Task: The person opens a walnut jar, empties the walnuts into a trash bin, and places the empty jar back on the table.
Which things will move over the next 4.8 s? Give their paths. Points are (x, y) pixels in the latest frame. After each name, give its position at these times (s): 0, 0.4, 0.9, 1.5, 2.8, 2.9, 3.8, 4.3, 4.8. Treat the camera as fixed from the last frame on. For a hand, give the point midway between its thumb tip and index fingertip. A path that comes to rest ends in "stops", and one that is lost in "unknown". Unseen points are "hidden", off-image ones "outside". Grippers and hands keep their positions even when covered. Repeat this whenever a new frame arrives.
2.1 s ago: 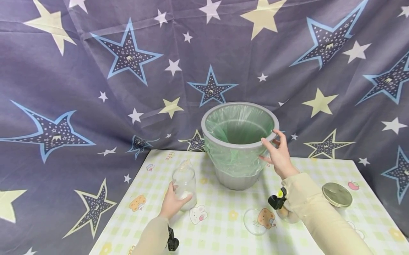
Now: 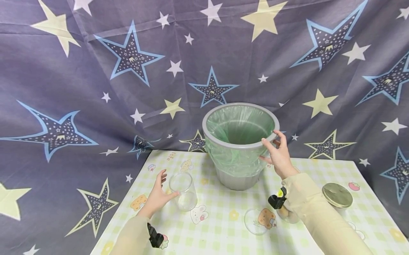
short clear walnut jar: (289, 216) (289, 216) (289, 216) (289, 216) (294, 205) (293, 206) (276, 205) (260, 207) (249, 210)
frosted plastic jar lid: hidden hidden (296, 199) (296, 199) (295, 200) (295, 199) (278, 198) (261, 200) (245, 204)
walnuts: hidden hidden (286, 212) (286, 212) (286, 211) (285, 212) (278, 213) (266, 216) (256, 215)
left hand: (168, 179) (173, 174) (181, 174) (197, 180) (222, 192) (222, 193) (222, 193) (234, 200) (243, 207)
right hand: (263, 134) (265, 134) (282, 161) (299, 191) (286, 204) (285, 204) (272, 203) (257, 203) (243, 207)

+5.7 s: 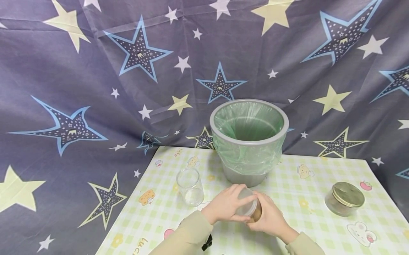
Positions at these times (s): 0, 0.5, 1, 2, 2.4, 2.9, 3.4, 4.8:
left hand: (248, 207) (246, 195) (244, 206) (242, 194) (242, 212) (242, 203) (245, 200) (239, 199)

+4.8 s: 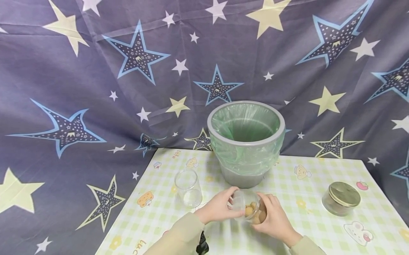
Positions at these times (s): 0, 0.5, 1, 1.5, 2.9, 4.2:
short clear walnut jar: (254, 208) (271, 202) (279, 203) (280, 203) (278, 204) (288, 192)
frosted plastic jar lid: (238, 204) (234, 210) (239, 216) (237, 218) stops
walnuts: (254, 211) (271, 203) (279, 203) (279, 203) (277, 204) (286, 192)
left hand: (237, 200) (233, 205) (234, 211) (232, 213) (230, 218) (213, 138)
right hand: (248, 208) (266, 203) (272, 202) (272, 202) (272, 203) (281, 191)

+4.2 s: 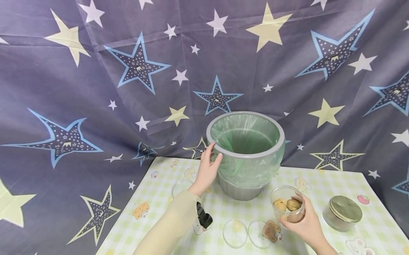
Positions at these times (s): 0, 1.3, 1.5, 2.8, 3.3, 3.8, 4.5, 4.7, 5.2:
short clear walnut jar: (288, 205) (282, 131) (279, 130) (273, 137) (269, 137) (268, 137) (271, 133) (272, 132) (268, 134)
walnuts: (287, 205) (282, 138) (281, 137) (273, 143) (268, 144) (268, 144) (268, 138) (268, 138) (262, 141)
right hand: (281, 203) (278, 134) (277, 132) (269, 135) (265, 134) (265, 135) (269, 130) (270, 129) (266, 135)

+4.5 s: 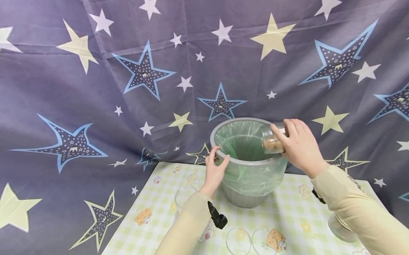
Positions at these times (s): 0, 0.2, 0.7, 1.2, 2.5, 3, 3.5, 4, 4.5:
short clear walnut jar: (275, 139) (276, 138) (272, 140) (270, 142) (286, 139) (292, 142) (302, 159) (304, 184) (302, 204)
right hand: (273, 136) (275, 135) (270, 141) (269, 135) (285, 142) (287, 145) (294, 160) (297, 184) (295, 202)

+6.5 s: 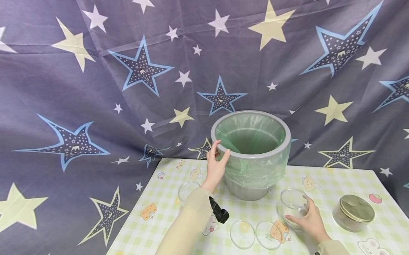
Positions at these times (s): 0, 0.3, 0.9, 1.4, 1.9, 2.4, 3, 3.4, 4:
right hand: (290, 205) (294, 207) (298, 208) (305, 205) (313, 206) (330, 210) (352, 218) (362, 221) (354, 215)

